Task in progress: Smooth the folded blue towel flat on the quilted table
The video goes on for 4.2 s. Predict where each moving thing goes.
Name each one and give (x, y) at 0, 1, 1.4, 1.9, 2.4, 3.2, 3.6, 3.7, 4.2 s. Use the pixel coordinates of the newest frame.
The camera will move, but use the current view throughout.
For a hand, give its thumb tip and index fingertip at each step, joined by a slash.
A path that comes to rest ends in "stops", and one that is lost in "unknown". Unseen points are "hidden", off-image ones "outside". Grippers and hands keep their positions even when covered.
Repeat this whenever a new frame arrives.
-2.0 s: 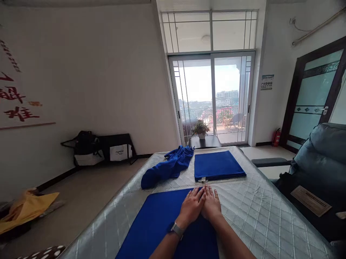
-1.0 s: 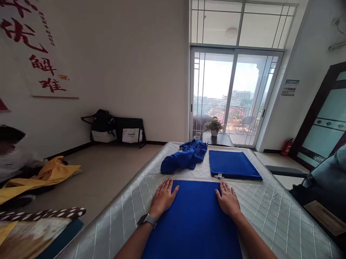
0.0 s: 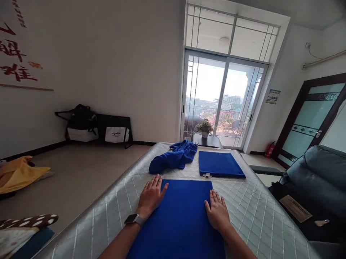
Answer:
left hand: (168, 185)/(162, 177) (164, 205)/(166, 196) (165, 200)/(163, 189) (165, 201)/(164, 190) (166, 197)/(159, 186) (184, 216)/(184, 199) (159, 213)/(158, 197) (160, 213)/(158, 197) (159, 215)/(162, 202)
right hand: (206, 201)/(211, 191) (207, 202)/(211, 191) (206, 202)/(211, 191) (206, 210)/(210, 198) (206, 211)/(211, 199) (207, 212)/(211, 199) (205, 212)/(210, 200) (205, 213)/(210, 200) (205, 220)/(211, 205)

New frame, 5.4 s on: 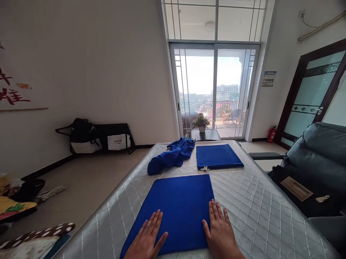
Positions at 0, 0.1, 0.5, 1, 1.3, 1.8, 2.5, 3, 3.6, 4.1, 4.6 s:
left hand: (165, 238)/(163, 215) (152, 243)/(151, 220) (149, 246)/(145, 221) unknown
right hand: (204, 220)/(210, 204) (204, 220)/(210, 204) (203, 217)/(210, 201) (203, 199)/(208, 188) (205, 202)/(206, 189) (204, 199)/(208, 187) (203, 194)/(208, 184) (203, 182)/(207, 174) stops

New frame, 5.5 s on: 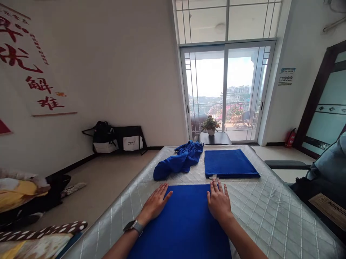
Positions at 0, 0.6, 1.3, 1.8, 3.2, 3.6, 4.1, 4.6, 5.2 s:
left hand: (172, 194)/(168, 185) (213, 194)/(213, 185) (180, 196)/(181, 186) (172, 196)/(169, 186) (208, 207)/(206, 193) (199, 225)/(198, 206) (160, 218)/(158, 202) (163, 219)/(158, 203) (209, 254)/(209, 223)
right hand: (210, 193)/(212, 182) (210, 197)/(214, 185) (210, 195)/(214, 184) (209, 196)/(214, 184) (212, 223)/(216, 206) (213, 222)/(217, 206) (211, 223)/(217, 206) (210, 229)/(217, 210) (213, 243)/(217, 221)

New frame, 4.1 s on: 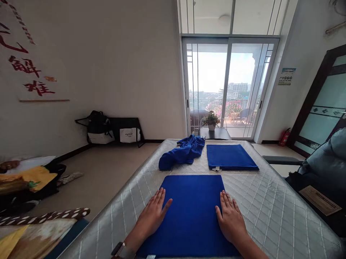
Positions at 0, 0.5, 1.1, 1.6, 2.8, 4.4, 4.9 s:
left hand: (166, 205)/(163, 191) (169, 205)/(164, 192) (215, 231)/(215, 207) (182, 234)/(180, 210) (174, 239)/(174, 214) unknown
right hand: (216, 207)/(220, 194) (215, 212)/(220, 197) (218, 224)/(221, 206) (217, 223)/(221, 206) (217, 247)/(223, 223) (212, 213)/(217, 198) (217, 214)/(218, 199)

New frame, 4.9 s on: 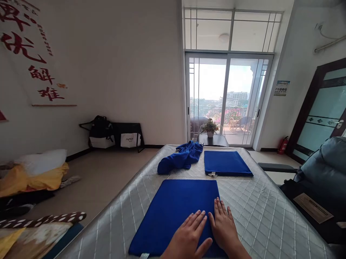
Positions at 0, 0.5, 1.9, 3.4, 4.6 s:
left hand: (207, 242)/(210, 217) (187, 208)/(184, 194) (167, 202)/(162, 191) (177, 187)/(173, 179) (175, 189)/(173, 178)
right hand: (211, 216)/(213, 202) (210, 213)/(214, 201) (210, 189)/(213, 181) unknown

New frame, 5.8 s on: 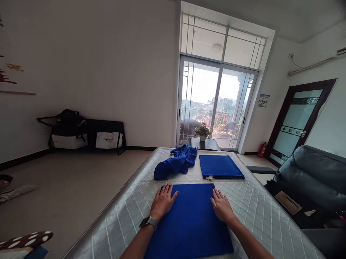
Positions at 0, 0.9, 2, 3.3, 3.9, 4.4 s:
left hand: (178, 194)/(173, 186) (219, 206)/(214, 196) unknown
right hand: (212, 200)/(213, 191) (215, 206)/(214, 195) (213, 204)/(214, 194) (215, 219)/(212, 207) (215, 216)/(216, 203) (214, 216)/(216, 203)

